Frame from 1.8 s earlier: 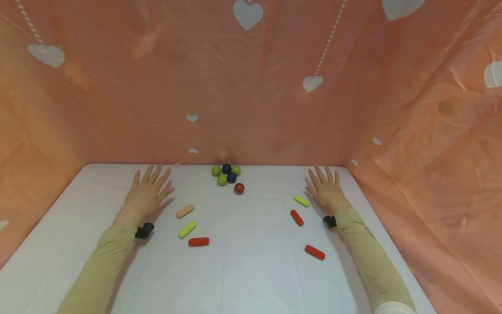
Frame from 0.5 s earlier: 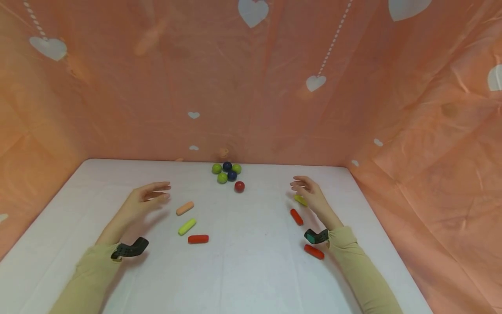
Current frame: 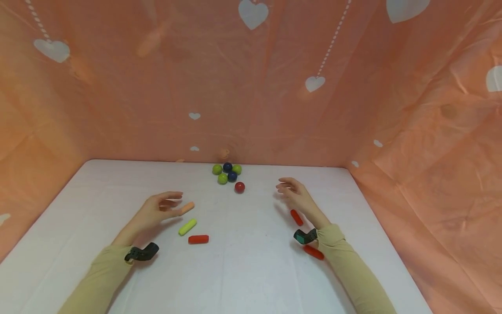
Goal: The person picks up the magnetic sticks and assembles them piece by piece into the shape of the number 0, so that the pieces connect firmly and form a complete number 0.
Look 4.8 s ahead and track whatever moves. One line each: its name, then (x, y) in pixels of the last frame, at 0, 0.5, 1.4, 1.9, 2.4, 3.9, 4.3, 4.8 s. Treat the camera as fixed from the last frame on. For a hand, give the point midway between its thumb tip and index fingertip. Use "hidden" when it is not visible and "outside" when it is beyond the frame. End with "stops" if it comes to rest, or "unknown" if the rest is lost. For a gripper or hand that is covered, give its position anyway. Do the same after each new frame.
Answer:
peach magnetic stick: (186, 208) (186, 208) (186, 207) (195, 201) (219, 198) (243, 192) stops
red magnetic ball: (239, 188) (239, 188) (239, 187) (240, 187) (249, 191) (255, 191) stops
left hand: (179, 204) (184, 207) (183, 206) (195, 201) (220, 198) (226, 184) (218, 176) (222, 178)
right hand: (276, 184) (263, 178) (236, 186) (234, 188) (244, 191) (250, 191) stops

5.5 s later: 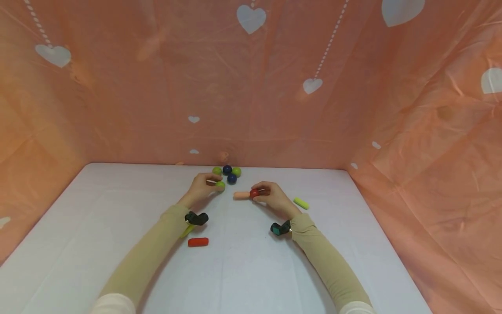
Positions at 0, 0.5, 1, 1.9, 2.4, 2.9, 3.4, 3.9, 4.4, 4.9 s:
green magnetic ball: (220, 187) (223, 195) stops
lime magnetic stick: (188, 230) (188, 230) (188, 230) (188, 230) (188, 230) (188, 230) (188, 230) (188, 229) (189, 226) (204, 208)
left hand: (219, 184) (221, 193) (223, 194) (219, 191) (210, 186) (187, 197) (183, 218) (186, 229) (184, 227) (199, 209)

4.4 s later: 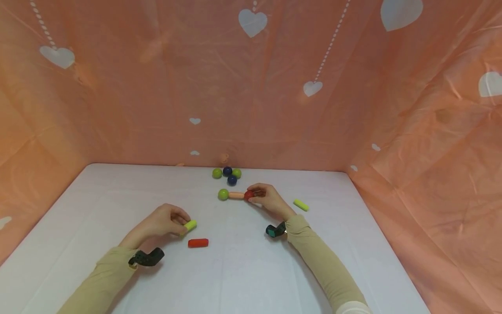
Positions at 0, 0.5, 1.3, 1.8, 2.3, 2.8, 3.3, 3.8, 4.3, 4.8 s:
lime magnetic stick: (189, 227) (204, 209) (221, 204) stops
green magnetic ball: (217, 174) (217, 174) (217, 174) (217, 174) (217, 174) (217, 174) (217, 172) (218, 178) (213, 191) (212, 211)
left hand: (185, 227) (200, 209) (217, 204) (218, 205) (212, 186) (212, 170) (217, 172) (218, 177) (212, 189) (211, 210)

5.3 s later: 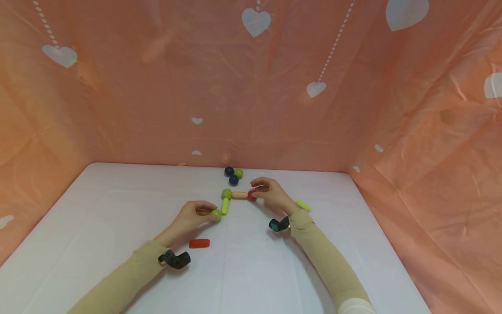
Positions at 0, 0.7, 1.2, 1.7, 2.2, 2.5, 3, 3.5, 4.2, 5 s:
green magnetic ball: (216, 215) (219, 221) (219, 221) (220, 223) (223, 221) stops
left hand: (214, 214) (217, 219) (216, 220) (217, 221) (218, 221) (218, 220) (220, 219) (220, 220) (210, 223) (202, 243)
right hand: (248, 190) (228, 188) (224, 190) (223, 192) (224, 193) (223, 193) (226, 191) (247, 191) stops

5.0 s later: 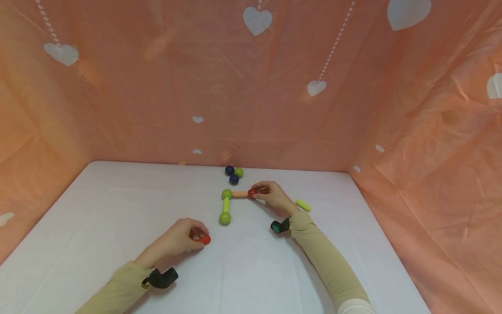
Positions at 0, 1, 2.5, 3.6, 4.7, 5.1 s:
red magnetic stick: (202, 241) (224, 236) (225, 232) stops
dark blue magnetic ball: (234, 180) (234, 180) (234, 179) (238, 178) (232, 248) (228, 248)
left hand: (203, 242) (222, 232) stops
right hand: (249, 193) (250, 193) (230, 178) (233, 177) (228, 246) (224, 247)

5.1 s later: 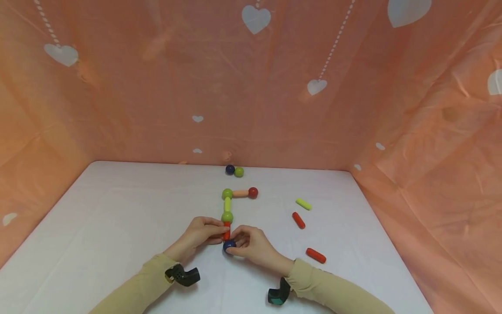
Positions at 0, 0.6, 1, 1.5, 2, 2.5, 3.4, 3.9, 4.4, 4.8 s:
dark blue magnetic ball: (229, 247) (226, 248) (224, 247) (223, 240) stops
red magnetic stick: (316, 256) (316, 256) (316, 256) (316, 256) (316, 256) (315, 254) (261, 229) (239, 235) stops
left hand: (224, 228) (222, 232) (221, 241) (219, 235) (219, 232) stops
right hand: (225, 246) (225, 246) (224, 245) (229, 233) (286, 225) (307, 253) (255, 230) (234, 236) (233, 237) (237, 227)

